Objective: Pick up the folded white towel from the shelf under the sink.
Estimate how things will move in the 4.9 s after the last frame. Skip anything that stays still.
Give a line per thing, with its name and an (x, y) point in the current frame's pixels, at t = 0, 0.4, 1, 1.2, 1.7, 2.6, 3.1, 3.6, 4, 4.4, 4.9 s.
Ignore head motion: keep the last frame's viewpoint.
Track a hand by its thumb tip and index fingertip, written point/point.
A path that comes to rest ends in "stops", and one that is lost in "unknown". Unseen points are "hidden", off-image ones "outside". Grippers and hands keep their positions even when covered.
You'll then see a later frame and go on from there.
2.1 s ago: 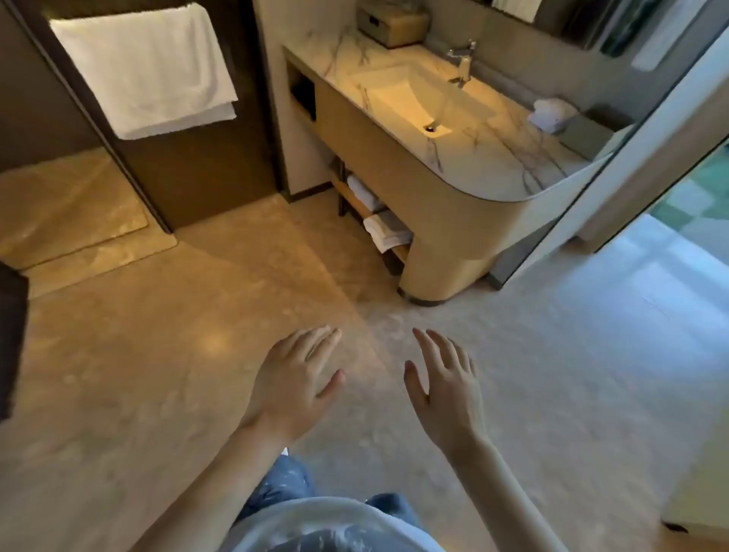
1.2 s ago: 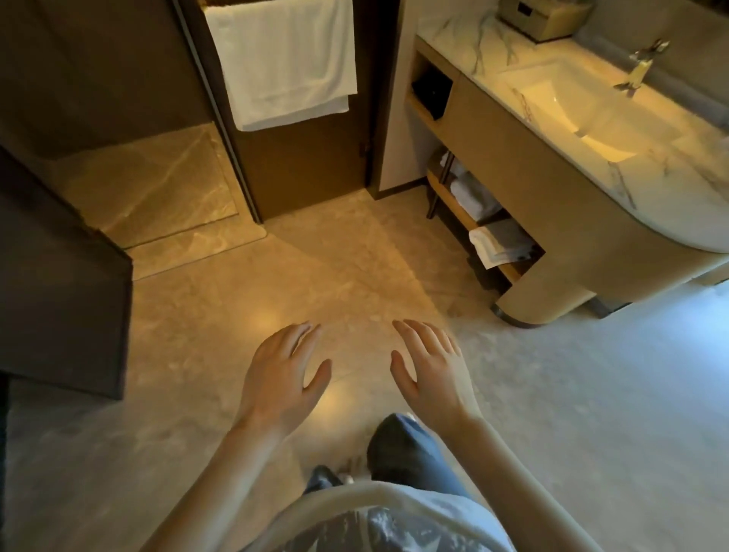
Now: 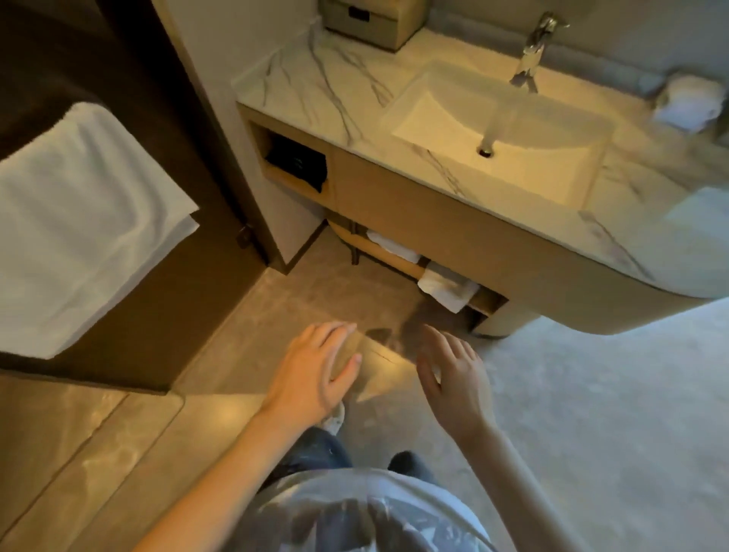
white towel with label: (448, 288) (448, 288) (448, 288) (448, 288) (448, 288) (448, 288) (445, 287) (436, 304) (432, 317) (440, 332) (515, 249)
left hand: (360, 352)/(355, 325) (414, 277)/(418, 263) (455, 294)/(453, 286) (445, 298)/(445, 288) (424, 314)/(429, 304) (428, 284)/(429, 274) (433, 284)/(432, 275) (427, 303)/(429, 287) (420, 318)/(424, 301) (421, 338)/(427, 310) (481, 255)/(492, 204)
right hand: (421, 357)/(424, 331) (457, 298)/(467, 282) (479, 302)/(485, 292) (467, 305)/(473, 299) (440, 316)/(447, 312) (460, 297)/(469, 291) (453, 295)/(460, 290) (444, 313)/(455, 303) (436, 327)/(450, 314) (448, 352)/(465, 330) (533, 293)/(573, 246)

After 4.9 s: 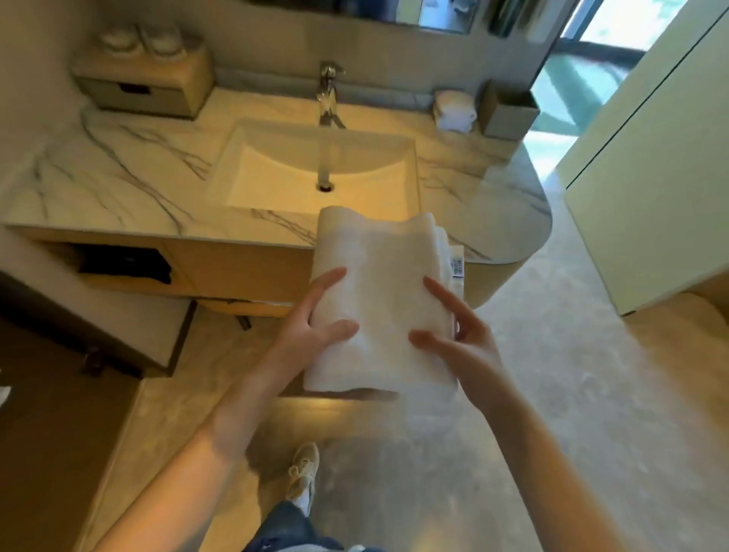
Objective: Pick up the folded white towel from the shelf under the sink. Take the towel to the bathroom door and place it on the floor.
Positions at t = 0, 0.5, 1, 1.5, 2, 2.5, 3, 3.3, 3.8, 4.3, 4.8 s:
white towel with label: (382, 302) (341, 188) (332, 177) (318, 419) outside outside hidden outside outside outside outside
left hand: (355, 321)/(344, 269) (315, 216)/(301, 159) (314, 211)/(275, 166) (319, 463)/(243, 492) outside unknown
right hand: (412, 339)/(425, 282) (370, 224)/(390, 175) (358, 196)/(345, 146) (350, 381)/(286, 345) outside outside outside outside outside outside outside

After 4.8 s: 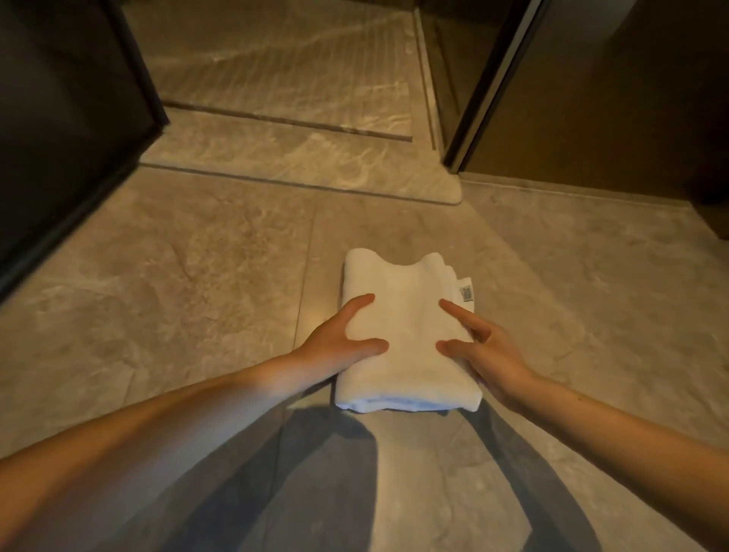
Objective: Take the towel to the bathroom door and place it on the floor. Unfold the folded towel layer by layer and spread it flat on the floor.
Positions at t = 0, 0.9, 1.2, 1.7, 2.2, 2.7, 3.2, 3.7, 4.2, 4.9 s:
white towel with label: (407, 335) (397, 330) (417, 347) (430, 346) (432, 343) (437, 348) (430, 348) (424, 346) (368, 330) (340, 332)
left hand: (389, 338)/(375, 289) (405, 346)/(393, 306) (425, 363)/(414, 319) (482, 437)/(485, 373) (479, 411)/(494, 366) (504, 388)/(508, 372) (456, 353)/(471, 346) (448, 345)/(460, 328) (282, 320)/(279, 299) (347, 340)/(353, 302)
right hand: (436, 342)/(439, 299) (413, 332)/(419, 299) (432, 349)/(440, 314) (506, 360)/(505, 332) (504, 402)/(504, 367) (502, 400)/(506, 367) (490, 399)/(493, 369) (461, 403)/(473, 367) (455, 378)/(463, 346) (366, 320)/(379, 286)

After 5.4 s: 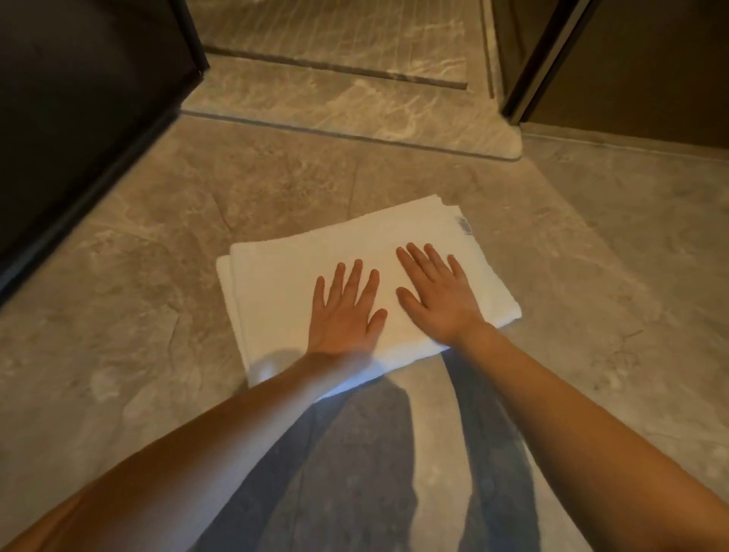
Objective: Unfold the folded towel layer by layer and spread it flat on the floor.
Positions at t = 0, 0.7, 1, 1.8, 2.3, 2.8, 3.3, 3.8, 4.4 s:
white towel with label: (364, 293) (341, 299) (298, 281) (296, 277) (290, 281) (287, 281) (283, 286) (284, 289) (346, 289)
left hand: (382, 308)/(374, 269) (322, 284)/(326, 249) (274, 273)/(269, 239) (238, 317)/(240, 279) (182, 327)/(169, 290) (211, 292)/(227, 270) (223, 305)/(242, 257) (254, 304)/(275, 252) (432, 304)/(459, 256)
right hand: (402, 287)/(403, 249) (357, 287)/(382, 250) (311, 266)/(325, 225) (289, 313)/(300, 272) (289, 314)/(301, 273) (289, 315)/(302, 274) (210, 204)/(230, 210) (291, 218)/(277, 178) (460, 228)/(440, 173)

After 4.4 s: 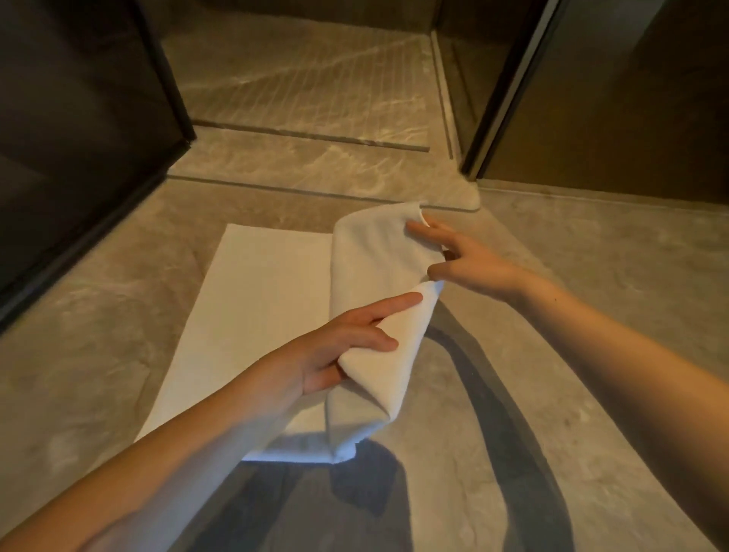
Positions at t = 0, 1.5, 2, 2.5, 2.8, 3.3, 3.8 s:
white towel with label: (319, 336) (355, 340) (368, 343) (365, 344) (365, 342) (365, 336) (265, 334)
left hand: (396, 346)/(420, 300) (405, 331)/(411, 299) (352, 377)/(355, 338) (259, 385)/(246, 341) (262, 384)/(254, 339) (290, 346)/(299, 313) (201, 399)/(184, 356)
right hand: (423, 273)/(402, 225) (476, 340)/(485, 308) (359, 371)/(368, 335) (468, 396)/(484, 361) (475, 389)/(497, 355) (348, 356)/(385, 326) (267, 344)/(278, 301)

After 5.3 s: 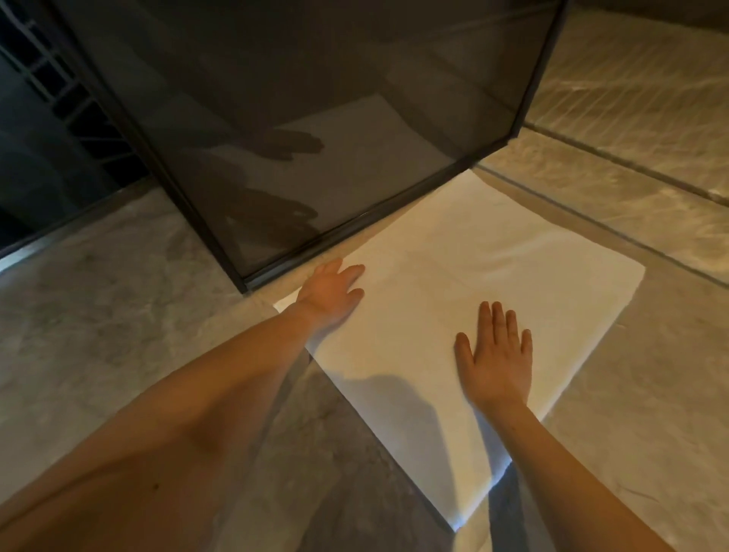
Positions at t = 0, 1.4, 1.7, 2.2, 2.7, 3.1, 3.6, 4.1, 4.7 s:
white towel with label: (456, 324) (457, 326) (457, 327) (453, 327) (449, 328) (492, 349) (614, 434) (626, 456) (574, 417)
left hand: (358, 288)/(361, 264) (379, 300)/(407, 281) (387, 316)/(421, 301) (417, 333)/(451, 324) (500, 357)/(540, 343) (636, 439)/(692, 427) outside outside (716, 477)/(726, 434)
right hand: (464, 334)/(491, 304) (418, 227)/(411, 220) (431, 266)/(448, 264) (469, 287)/(456, 269) (562, 297)/(551, 250) (713, 369)/(714, 294) outside outside outside

